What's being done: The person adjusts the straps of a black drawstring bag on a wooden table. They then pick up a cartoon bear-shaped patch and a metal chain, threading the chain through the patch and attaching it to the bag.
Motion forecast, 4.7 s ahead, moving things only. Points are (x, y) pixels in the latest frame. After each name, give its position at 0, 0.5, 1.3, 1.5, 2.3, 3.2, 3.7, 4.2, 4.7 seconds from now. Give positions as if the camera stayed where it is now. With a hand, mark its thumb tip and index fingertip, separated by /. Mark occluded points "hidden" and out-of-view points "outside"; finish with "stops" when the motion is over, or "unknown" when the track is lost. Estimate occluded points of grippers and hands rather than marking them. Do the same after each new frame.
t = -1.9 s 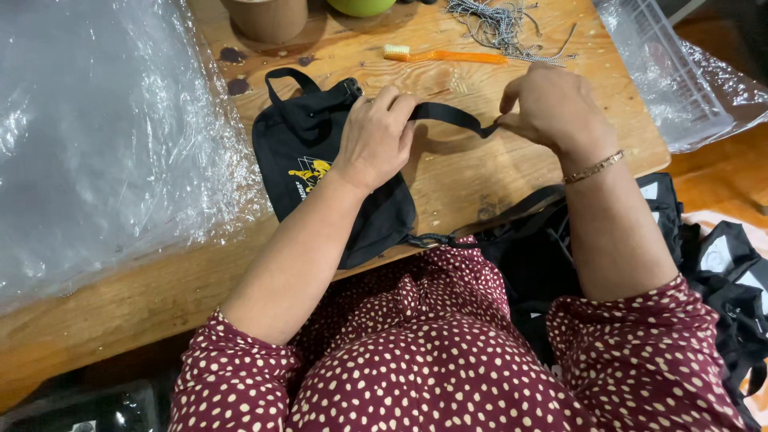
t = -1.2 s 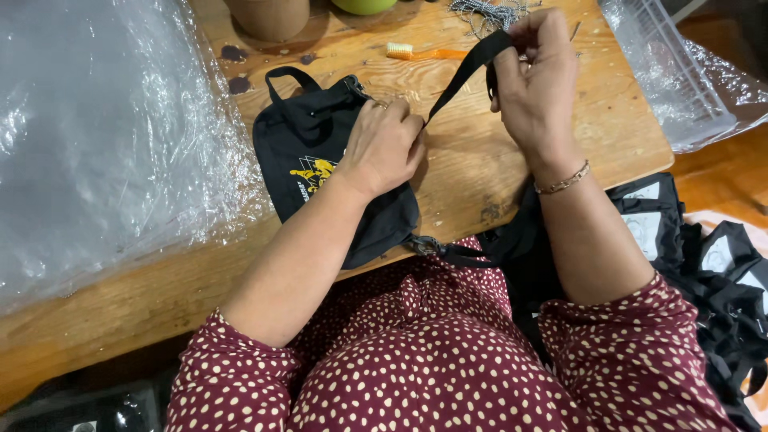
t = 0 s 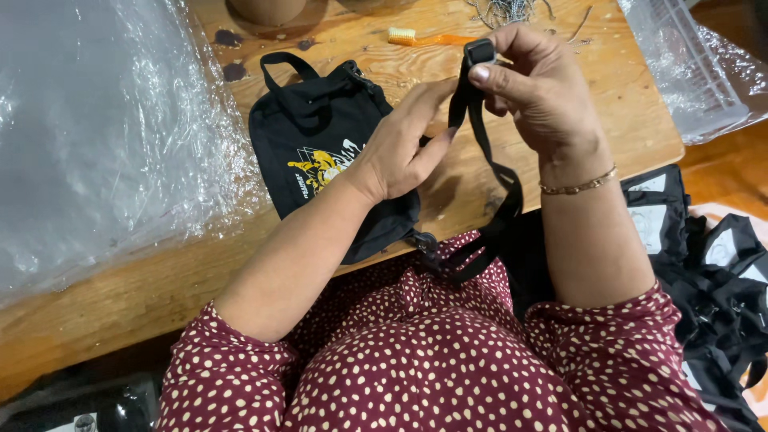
left hand: (451, 128)/(464, 84) (459, 124)/(425, 144) (405, 81)/(396, 102) (412, 86)/(399, 106) (408, 98)/(412, 98) (442, 113)/(446, 111) (419, 111)/(435, 119) (442, 135)/(448, 126) (430, 131)/(440, 122)
right hand: (474, 75)/(486, 59) (428, 69)/(446, 77) (481, 141)/(477, 143) (526, 135)/(513, 124) (507, 152)/(497, 104) (452, 44)/(455, 56) (414, 75)/(439, 71) (400, 81)/(435, 72) (415, 102)/(412, 94)

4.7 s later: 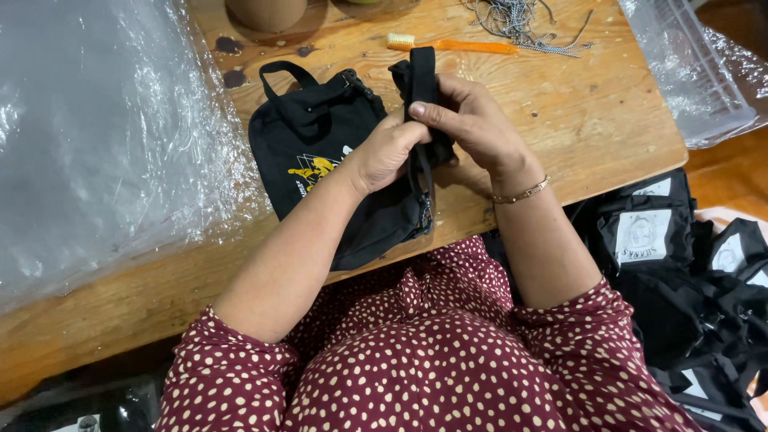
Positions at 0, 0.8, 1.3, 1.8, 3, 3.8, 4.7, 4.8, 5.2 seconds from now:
black bag with yellow and white print and strap: (336, 170) (329, 168) (342, 164) (349, 151) (356, 157) stops
left hand: (428, 138)/(438, 129) (399, 131)/(359, 139) (395, 125)/(364, 143) (381, 128)/(374, 142) (364, 123)/(353, 146) (379, 115)/(371, 85) (394, 121)/(364, 62) (396, 122)/(370, 63) (399, 123)/(377, 65)
right hand: (413, 110)/(410, 101) (445, 86)/(444, 85) (446, 84)/(449, 82) (414, 134)/(416, 115) (392, 124)/(403, 128) (389, 124)/(402, 138) (401, 156)/(415, 161) (403, 157)/(410, 157) (399, 136)/(413, 138)

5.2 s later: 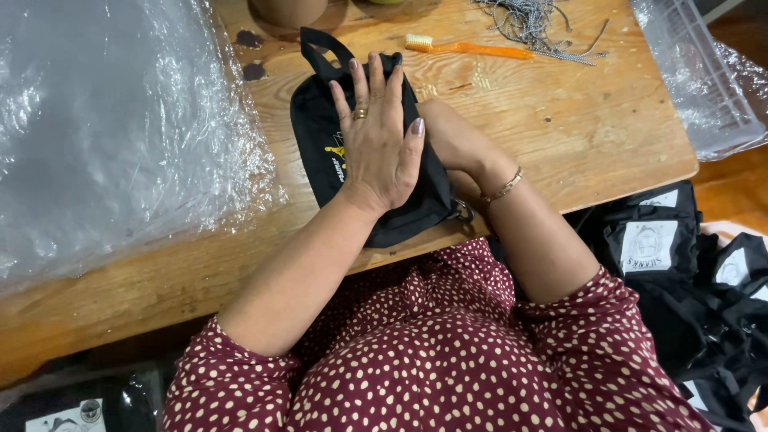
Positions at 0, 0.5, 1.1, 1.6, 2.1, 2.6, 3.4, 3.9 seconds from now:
left hand: (419, 120)/(398, 63) (423, 124)/(401, 62) (427, 122)/(399, 74) (391, 120)/(387, 66) (418, 119)/(399, 71) (419, 131)/(395, 84) (390, 113)/(398, 106) (402, 128)/(396, 87)
right hand: (412, 136)/(427, 138) (411, 150)/(414, 147) (413, 147)/(426, 150) (418, 120)/(416, 136) (401, 132)/(393, 127) (418, 133)/(424, 128) (396, 176)/(405, 125) (396, 182)/(406, 131)

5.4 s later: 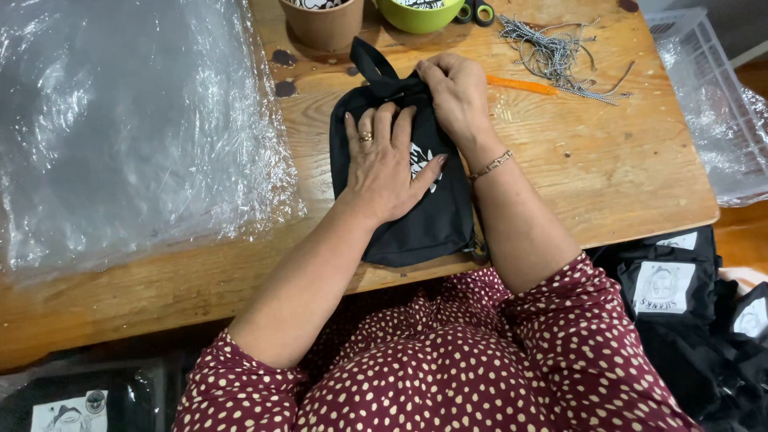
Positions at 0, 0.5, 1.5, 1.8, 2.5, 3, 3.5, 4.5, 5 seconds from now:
black bag with yellow and white print and strap: (401, 170) (386, 167) (383, 168) (382, 168) (380, 170) (378, 167) (376, 161) stops
left hand: (444, 158)/(411, 110) (412, 143)/(395, 106) (405, 158)/(397, 156) (412, 149)/(393, 141) (441, 161)/(421, 120) (463, 194)/(451, 142) (464, 222)/(462, 145) (456, 208)/(460, 161) (459, 207)/(458, 163)
right hand: (420, 64)/(419, 79) (413, 160)/(423, 120) (391, 222)/(408, 167) (394, 224)/(410, 167) (482, 207)/(481, 197) (467, 220)/(457, 200) (465, 191)/(460, 170) (468, 176)/(469, 154) (467, 180)/(466, 161)

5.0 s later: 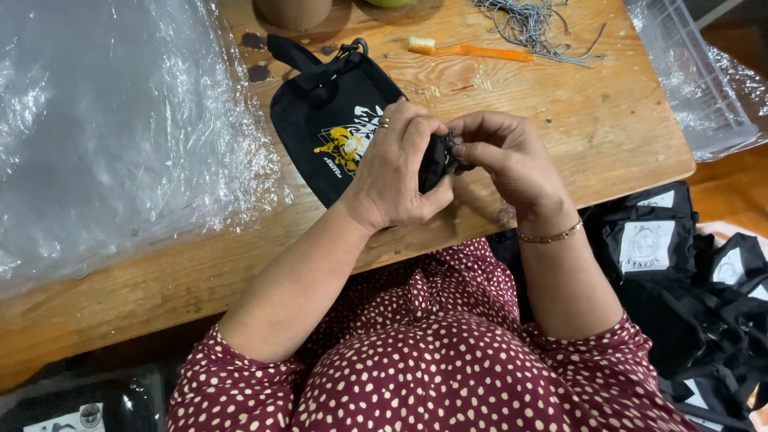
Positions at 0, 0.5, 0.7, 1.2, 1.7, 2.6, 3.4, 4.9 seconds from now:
black bag with yellow and white print and strap: (360, 137) (355, 140) (354, 138) (345, 126) (344, 126) (353, 127) stops
left hand: (447, 178)/(443, 132) (442, 166)/(431, 142) (436, 164)/(430, 139) (428, 147)/(404, 150) (424, 147)/(406, 158) (438, 155)/(418, 160) (441, 162)/(424, 162) (422, 139)/(396, 89)
right hand: (453, 149)/(451, 131) (448, 150)/(454, 131) (447, 148)/(458, 128) (440, 125)/(441, 105) (435, 125)/(424, 103) (414, 95)/(390, 80) (391, 76)/(388, 41) (410, 119)/(390, 89)

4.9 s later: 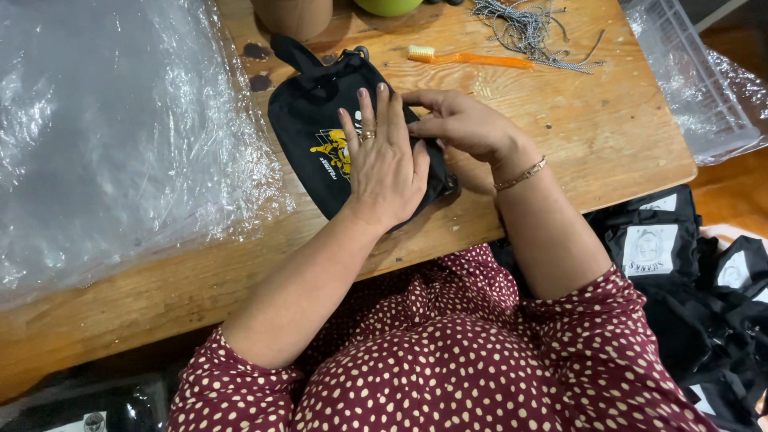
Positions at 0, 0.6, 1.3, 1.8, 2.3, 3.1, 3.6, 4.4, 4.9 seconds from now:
left hand: (422, 146)/(396, 97) (424, 156)/(396, 111) (437, 160)/(406, 132) (429, 153)/(406, 126) (430, 156)/(408, 132) (429, 155)/(406, 132) (433, 150)/(403, 123) (428, 169)/(424, 153) (426, 168)/(421, 159)
right hand: (410, 126)/(390, 97) (439, 163)/(435, 143) (441, 159)/(430, 147) (437, 185)/(435, 176) (429, 194)/(432, 186) (435, 191)/(441, 183) (448, 169)/(454, 166) (445, 161)/(448, 158) (445, 139)/(446, 136)

